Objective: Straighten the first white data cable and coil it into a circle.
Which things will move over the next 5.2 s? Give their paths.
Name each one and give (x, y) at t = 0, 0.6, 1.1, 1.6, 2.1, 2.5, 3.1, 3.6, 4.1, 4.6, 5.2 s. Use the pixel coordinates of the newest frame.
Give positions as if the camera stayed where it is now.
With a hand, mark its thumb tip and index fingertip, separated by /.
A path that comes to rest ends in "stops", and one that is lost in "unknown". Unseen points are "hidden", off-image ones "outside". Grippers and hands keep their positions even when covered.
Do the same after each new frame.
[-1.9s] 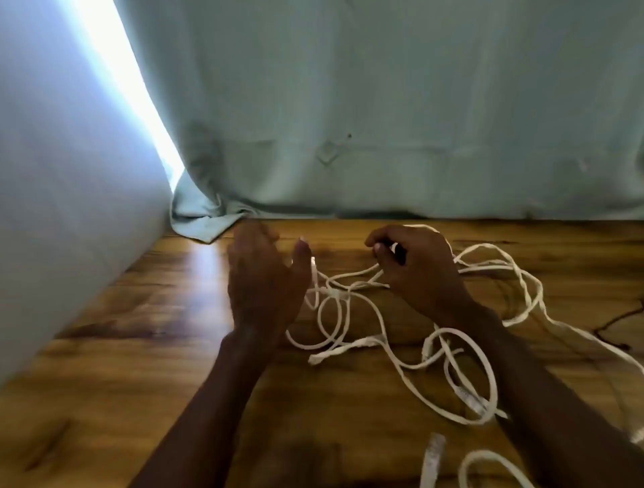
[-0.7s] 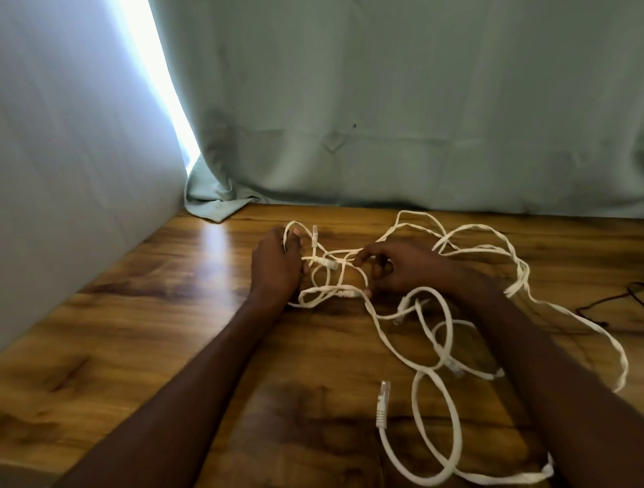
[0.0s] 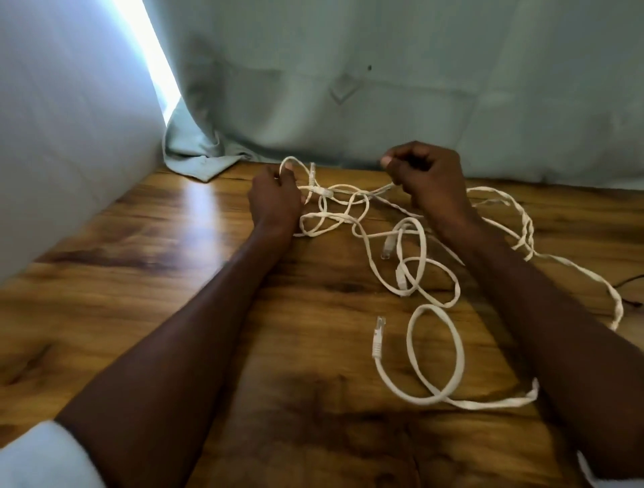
white data cable (first): (337, 189) (327, 142) (402, 99) (412, 107) (381, 104) (418, 101) (362, 108) (330, 186) (369, 189) (398, 144) (398, 123)
white data cable (shorter): (367, 247) (347, 228) (368, 211) (376, 211) (365, 224) (380, 208) (346, 206) (330, 218) (326, 238) (359, 235) (334, 262)
left hand: (287, 161)/(293, 178) (276, 109)/(283, 122) (380, 128)/(384, 127) (395, 120)/(400, 150) (347, 117)/(395, 118) (342, 127)/(374, 133) (295, 116)/(330, 107) (278, 94)/(314, 103) (358, 144)/(373, 184) (376, 154)/(367, 192) (370, 139)/(373, 154)
right hand: (387, 159)/(384, 158) (379, 275)/(359, 243) (404, 157)/(435, 109) (410, 157)/(424, 108) (379, 186)/(383, 130) (456, 130)/(470, 120) (377, 188)/(372, 187) (353, 220)/(347, 214) (371, 185)/(367, 175) (427, 134)/(420, 138) (436, 134)/(425, 165)

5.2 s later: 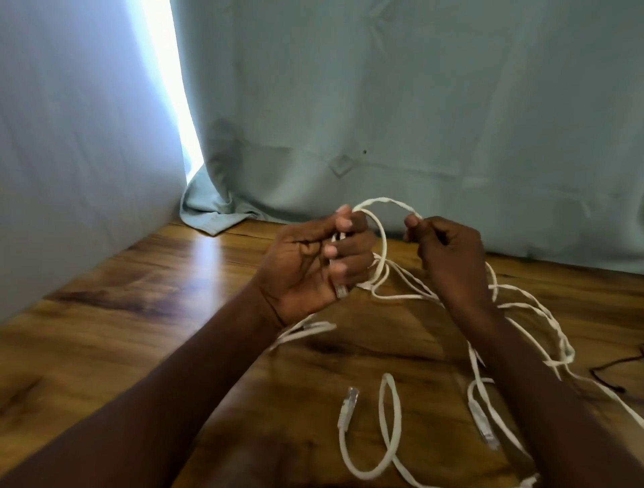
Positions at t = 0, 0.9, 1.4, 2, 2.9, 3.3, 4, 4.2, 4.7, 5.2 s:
white data cable (first): (377, 203) (336, 261) (330, 203) (292, 199) (323, 201) (352, 237) (337, 210) (329, 206) (298, 207) (219, 197)
white data cable (long, kinked): (563, 362) (563, 362) (502, 439) (487, 438) (432, 331) (433, 320) (444, 331) (428, 330) (430, 333) (421, 288)
white data cable (shorter): (312, 322) (244, 344) (312, 302) (312, 302) (312, 302) (312, 302) (312, 302) (312, 302) (312, 302) (302, 299)
left hand: (351, 216)/(350, 229) (336, 219)/(347, 238) (298, 196)/(297, 210) (248, 202)/(242, 203) (294, 193)/(293, 207) (340, 224)/(328, 252) (301, 189)/(314, 202) (362, 238)/(339, 234) (303, 205)/(303, 209) (206, 193)/(189, 187)
right hand: (413, 213)/(405, 238) (337, 271)/(332, 268) (420, 241)/(432, 239) (444, 234)/(474, 233) (362, 284)/(369, 251) (400, 251)/(405, 216) (381, 258)/(378, 248) (368, 267)/(361, 256) (382, 278)/(379, 246) (423, 281)/(442, 274)

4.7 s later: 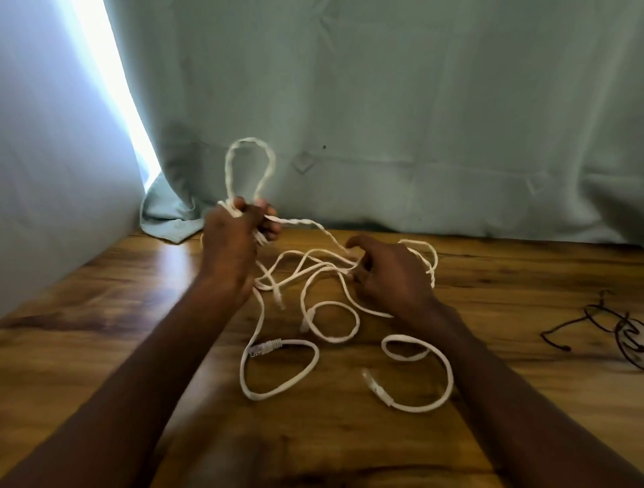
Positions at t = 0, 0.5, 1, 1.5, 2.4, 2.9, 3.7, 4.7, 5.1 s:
white data cable (first): (257, 206) (173, 203) (242, 226) (280, 247) (174, 203) (256, 208) (218, 240) (220, 213) (212, 234)
white data cable (long, kinked): (392, 317) (386, 275) (386, 277) (390, 300) (414, 274) (417, 281) (453, 263) (450, 274) (450, 274)
white data cable (shorter): (260, 297) (265, 298) (289, 318) (267, 344) (231, 286) (246, 304) (373, 317) (367, 319) (394, 315)
left hand: (262, 205)/(262, 209) (158, 201)/(139, 195) (249, 220)/(246, 224) (303, 275)/(280, 257) (191, 197)/(184, 198) (252, 182)/(250, 182) (164, 228)/(153, 218) (191, 195)/(180, 200) (168, 212)/(169, 213)
right hand: (348, 269)/(343, 238) (389, 268)/(406, 259) (389, 257)/(396, 234) (338, 260)/(335, 259) (368, 278)/(358, 255) (256, 297)/(258, 244) (361, 230)/(358, 205) (338, 276)/(327, 265) (360, 251)/(350, 250)

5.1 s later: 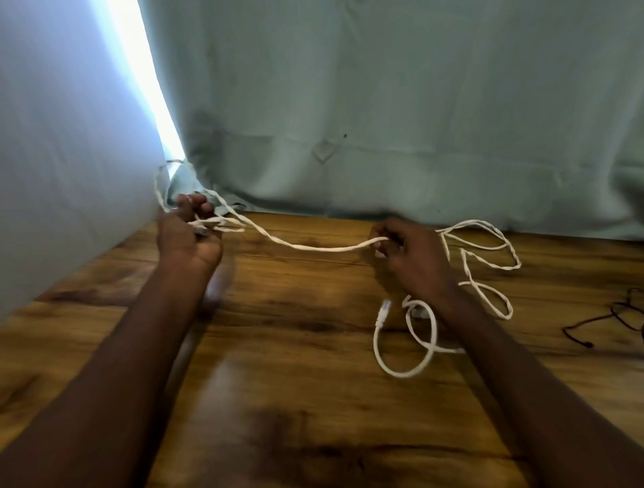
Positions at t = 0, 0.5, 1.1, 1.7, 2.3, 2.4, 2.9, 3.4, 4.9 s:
white data cable (first): (236, 219) (332, 229) (341, 228) (292, 213) (304, 224) (312, 227) (276, 235) (310, 225) (320, 235)
white data cable (long, kinked): (478, 262) (478, 262) (484, 279) (438, 243) (467, 273) stops
white data cable (shorter): (413, 304) (398, 314) (393, 312) (382, 314) stops
left hand: (195, 197)/(196, 199) (342, 241)/(343, 228) (338, 226)/(342, 229) (315, 216)/(287, 229) (325, 245)/(293, 218) (336, 246)/(307, 223) (268, 183)/(277, 211) (299, 206)/(298, 225) (303, 226)/(311, 233)
right hand: (380, 240)/(369, 239) (371, 245)/(372, 247) (395, 203)/(397, 205) (463, 211)/(456, 177) (367, 200)/(348, 198) (340, 215)/(325, 220) (339, 207)/(336, 191) (323, 218)/(322, 209) (334, 219)/(328, 234)

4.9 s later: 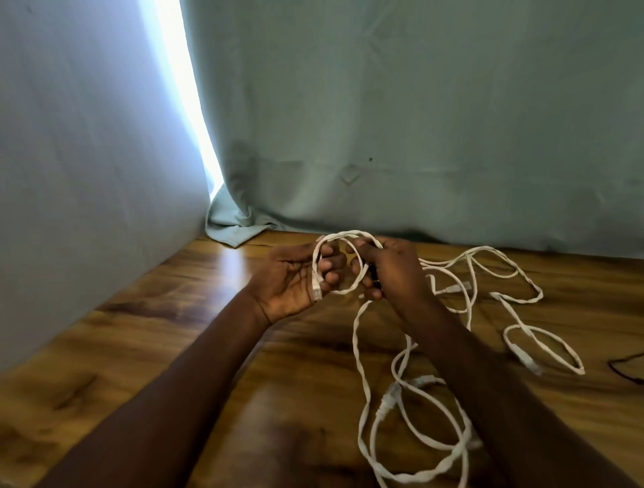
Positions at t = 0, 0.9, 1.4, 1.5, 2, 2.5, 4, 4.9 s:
white data cable (first): (342, 257) (357, 259) (300, 239) (295, 242) (326, 257) (301, 230) (340, 261) (328, 231)
left hand: (327, 248)/(333, 254) (342, 239)/(331, 258) (281, 206)/(285, 213) (280, 202)/(293, 214) (328, 227)/(321, 266) (288, 214)/(278, 231) (332, 229)/(323, 253) (309, 217)/(303, 221)
right hand: (357, 241)/(350, 255) (392, 209)/(376, 231) (310, 285)/(311, 270) (296, 303)/(297, 289) (350, 250)/(332, 251) (447, 183)/(419, 177) (333, 247)/(336, 233) (371, 226)/(373, 249)

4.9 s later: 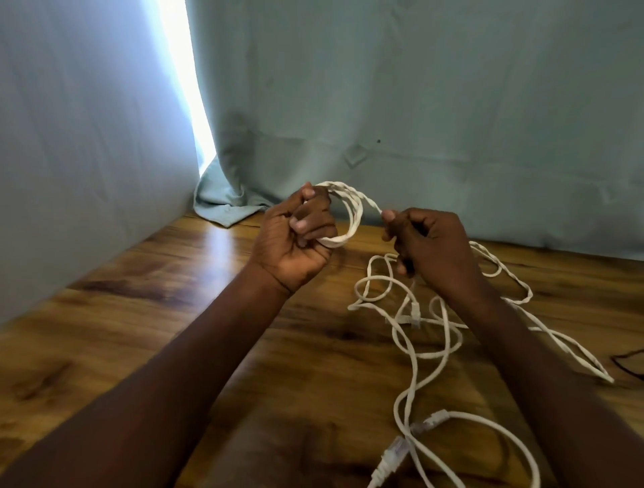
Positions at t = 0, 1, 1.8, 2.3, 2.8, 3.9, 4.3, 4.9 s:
white data cable (first): (340, 211) (342, 247) (332, 233) (316, 223) (322, 225) (299, 222) (264, 230) (278, 220)
white data cable (shorter): (411, 352) (411, 352) (411, 352) (352, 342) (350, 341) (352, 342) (350, 342) (356, 342)
left hand: (320, 194)/(314, 198) (346, 216)/(355, 250) (320, 202)/(326, 223) (294, 198)/(299, 208) (297, 199)/(304, 213) (281, 202)/(279, 208) (244, 222)/(242, 221) (259, 200)/(260, 209)
right hand: (388, 209)/(386, 233) (367, 238)/(355, 223) (338, 257)/(348, 242) (352, 245)/(352, 263) (356, 236)/(325, 261) (358, 268)/(346, 261) (393, 250)/(379, 236) (387, 256)/(371, 230)

